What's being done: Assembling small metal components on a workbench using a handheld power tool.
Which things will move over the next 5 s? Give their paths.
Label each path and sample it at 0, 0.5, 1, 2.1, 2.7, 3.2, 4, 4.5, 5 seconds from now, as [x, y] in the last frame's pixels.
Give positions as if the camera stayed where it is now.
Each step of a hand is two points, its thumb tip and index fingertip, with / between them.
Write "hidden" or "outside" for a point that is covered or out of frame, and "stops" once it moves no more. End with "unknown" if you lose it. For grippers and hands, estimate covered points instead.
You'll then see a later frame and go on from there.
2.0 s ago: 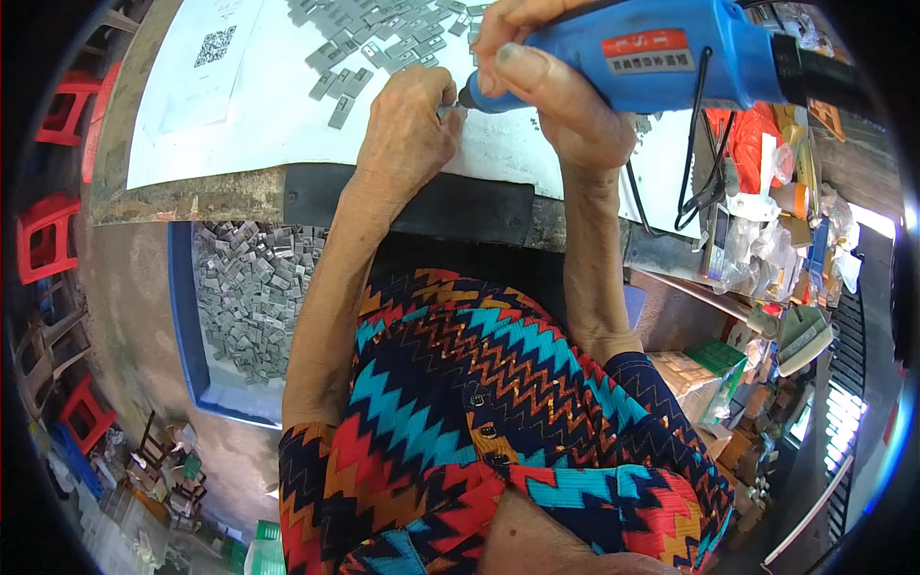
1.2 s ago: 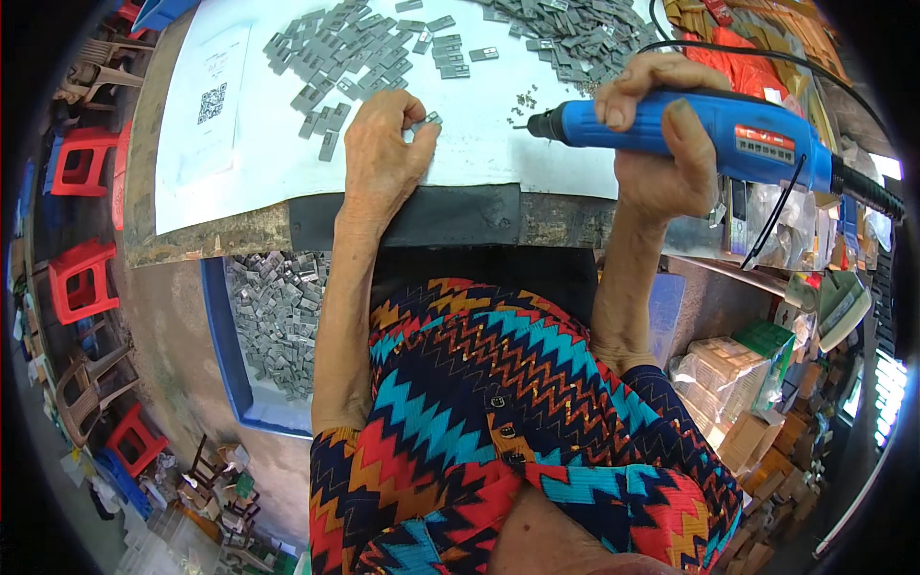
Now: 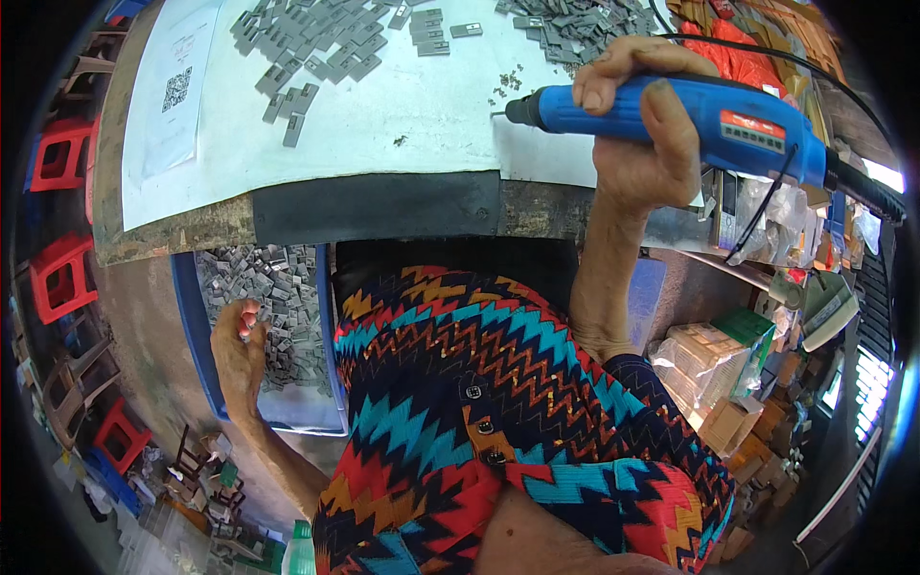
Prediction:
blue electric screwdriver: [680, 122] [656, 133] [648, 121] [643, 120] [631, 109] [630, 103] [655, 101] [577, 10] [537, 3]
small gray metal plate: [293, 131] [293, 131] [293, 131] [293, 131] [293, 131] [293, 131] [397, 105] [417, 99] [418, 103]
left hand: [260, 318]/[254, 308] [438, 136]/[421, 111] [440, 130]/[430, 121] [433, 139]/[436, 126] [433, 140]/[442, 129] [399, 142]/[398, 118] [398, 109]/[386, 104] [417, 105]/[408, 94] [419, 104]/[409, 94]
right hand: [672, 110]/[655, 49] [734, 141]/[712, 55] [732, 131]/[707, 47] [738, 128]/[674, 26] [713, 98]/[632, 1] [706, 91]/[661, 6] [681, 85]/[644, 13] outside outside

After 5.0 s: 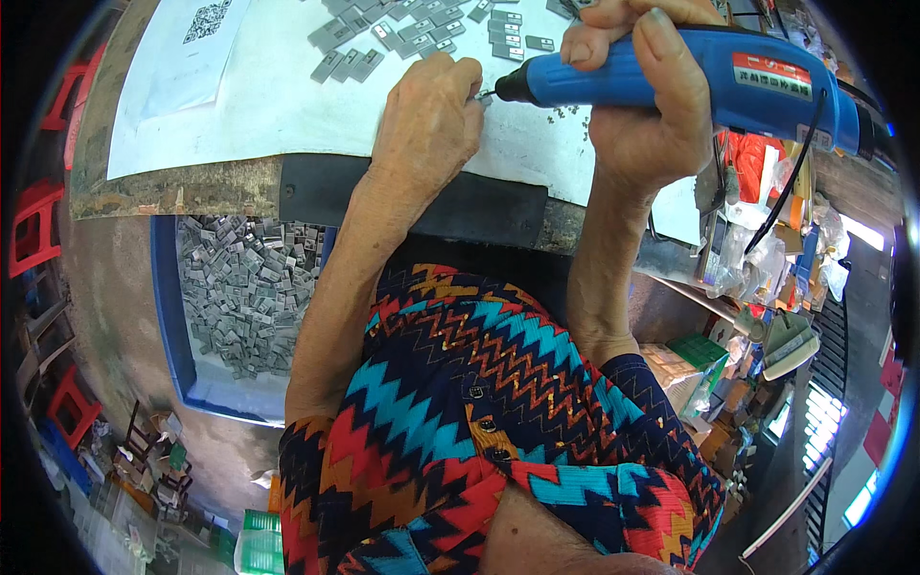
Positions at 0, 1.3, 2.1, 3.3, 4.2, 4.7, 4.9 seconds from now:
blue electric screwdriver: [686, 78] [662, 42] [731, 116] [722, 177] [732, 179] stops
left hand: [475, 103]/[468, 90] [468, 105]/[476, 74] [472, 106]/[465, 94] [297, 258]/[296, 242] [547, 127]/[545, 108] stops
right hand: [667, 31]/outside [555, 2]/outside [658, 76]/[680, 37] [737, 168]/[735, 125] [775, 192]/[767, 145] stops

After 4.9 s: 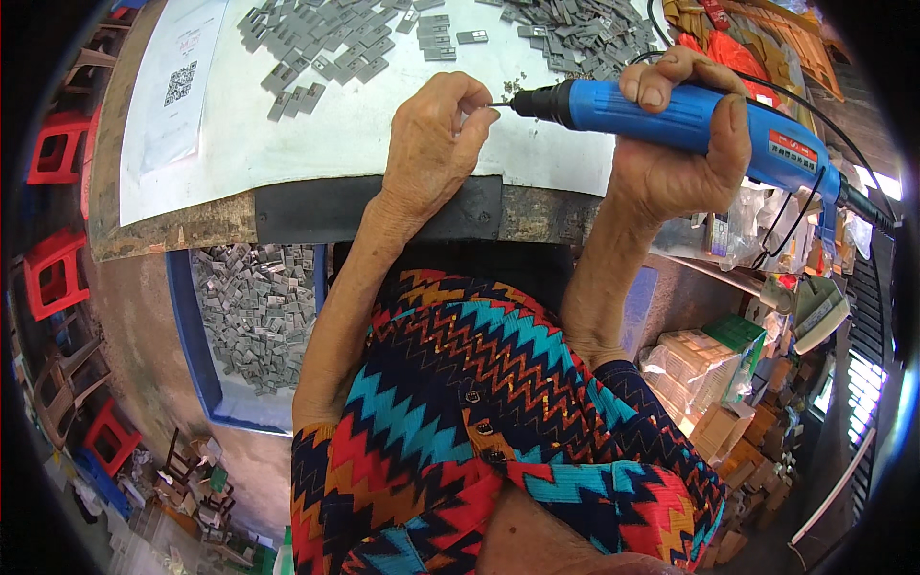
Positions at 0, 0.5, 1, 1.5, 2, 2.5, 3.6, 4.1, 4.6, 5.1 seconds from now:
blue electric screwdriver: [687, 121] [686, 123] [683, 124] [687, 122] [672, 112] [665, 113] [607, 30] outside outside outside
small gray metal plate: [312, 98] [312, 98] [312, 98] [312, 98] [313, 93] [319, 91] [402, 108] [408, 107] stops
left hand: [492, 114]/[483, 104] [492, 116]/[484, 105] [489, 117]/[485, 107] [486, 117]/[485, 96] [326, 106]/[318, 89] [322, 110]/[318, 91] [399, 111]/[399, 96] stops
right hand: [745, 124]/[715, 70] [744, 125]/[711, 66] [737, 122]/[702, 61] [733, 109]/[713, 60] [720, 106]/[695, 51] [709, 103]/[690, 53] outside outside outside outside

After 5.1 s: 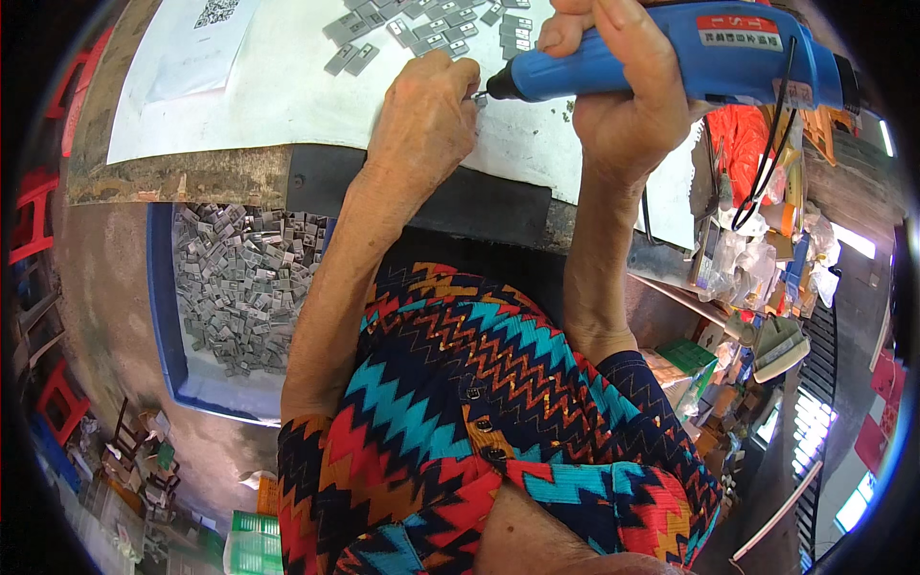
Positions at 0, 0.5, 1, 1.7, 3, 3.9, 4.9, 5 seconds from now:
blue electric screwdriver: [667, 56] [658, 51] [651, 33] [710, 118] [718, 172] [721, 182] stops
small gray metal plate: [479, 101] [476, 100] [477, 100] [460, 103] hidden hidden hidden hidden
left hand: [465, 103]/[466, 89] [460, 103]/[468, 77] [470, 103]/[473, 77] [464, 106]/[457, 92] [355, 196]/[370, 169] [515, 135]/[513, 122] stops
right hand: outside outside outside [609, 73]/[643, 39] [742, 172]/[739, 125] [781, 210]/[772, 152] [769, 205]/[758, 146] [773, 207]/[765, 144]

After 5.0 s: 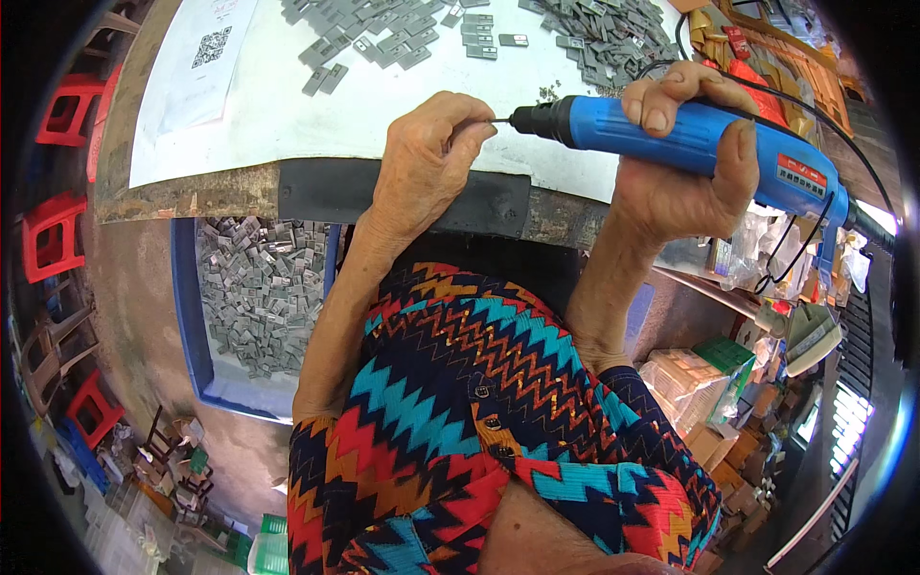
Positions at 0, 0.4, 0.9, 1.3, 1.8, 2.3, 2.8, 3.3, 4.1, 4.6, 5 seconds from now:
blue electric screwdriver: [687, 139] [697, 141] [693, 138] [692, 139] [682, 138] [694, 140] [689, 141] [691, 141] [699, 151] [705, 156] [713, 163]
small gray metal plate: [333, 78] [333, 78] [333, 78] [333, 78] [333, 78] [333, 78] [333, 78] [368, 85] [398, 79] [413, 86] [431, 88]
small gray metal plate: [315, 81] [315, 81] [315, 81] [315, 81] [315, 81] [315, 81] [320, 78] [354, 82] [381, 74] stops
left hand: [484, 130]/[488, 119] [482, 128]/[482, 108] [482, 131]/[482, 113] [481, 130]/[479, 119] [477, 131]/[474, 122] [445, 121]/[445, 100] [325, 95]/[311, 79] [356, 96]/[348, 79] [393, 104]/[401, 83] [406, 102]/[403, 89] [428, 100]/[424, 84]
right hand: [756, 153]/[726, 78] [765, 155]/[746, 90] [758, 149]/[741, 82] [762, 157]/[733, 79] [738, 143]/[722, 81] [759, 153]/[741, 93] [740, 148]/[725, 87] [740, 146]/[724, 89] [739, 148]/[731, 101] [753, 166]/[733, 100] [756, 169]/[741, 107]

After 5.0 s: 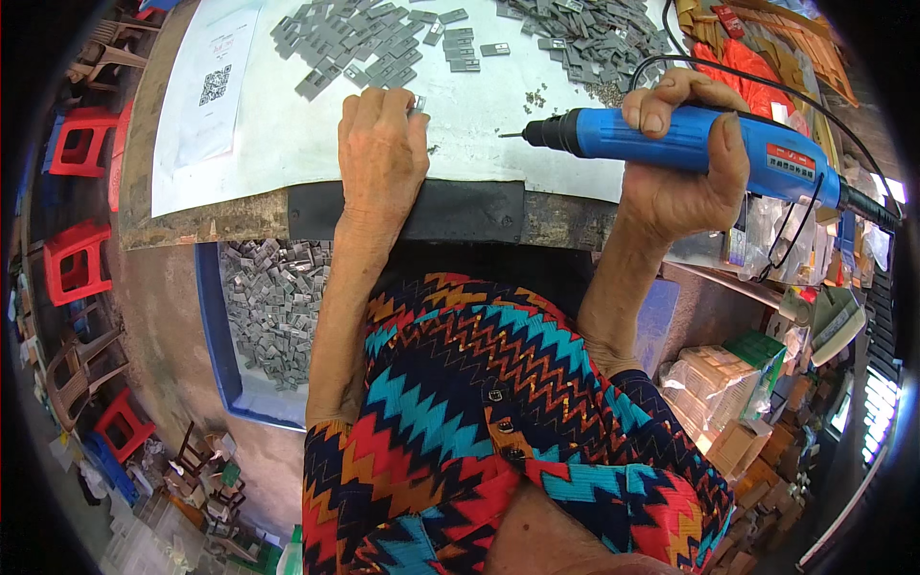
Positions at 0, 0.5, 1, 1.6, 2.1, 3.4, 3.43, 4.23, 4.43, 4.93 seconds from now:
blue electric screwdriver: [691, 144] [693, 138] [624, 47] [579, 26] [568, 26] [566, 11] [564, 9] [587, 56] [611, 66] [721, 120]
small gray metal plate: [417, 106] [455, 112] [459, 112] [461, 114] [460, 115] [460, 114] [461, 114] [452, 122] [458, 118] [447, 105]
left hand: [419, 118]/[413, 103] [448, 115]/[446, 104] [457, 119]/[454, 105] [461, 115]/[457, 104] [460, 112]/[459, 106] [460, 117]/[456, 107] [458, 118]/[457, 103] [454, 125]/[446, 113] [452, 123]/[444, 113] [433, 118]/[435, 103]
right hand: [739, 143]/[711, 79] [729, 131]/[703, 75] [603, 2]/outside outside outside [444, 13]/outside [445, 11]/outside [465, 70]/[488, 36] [480, 86]/[511, 42] [640, 88]/[671, 49]

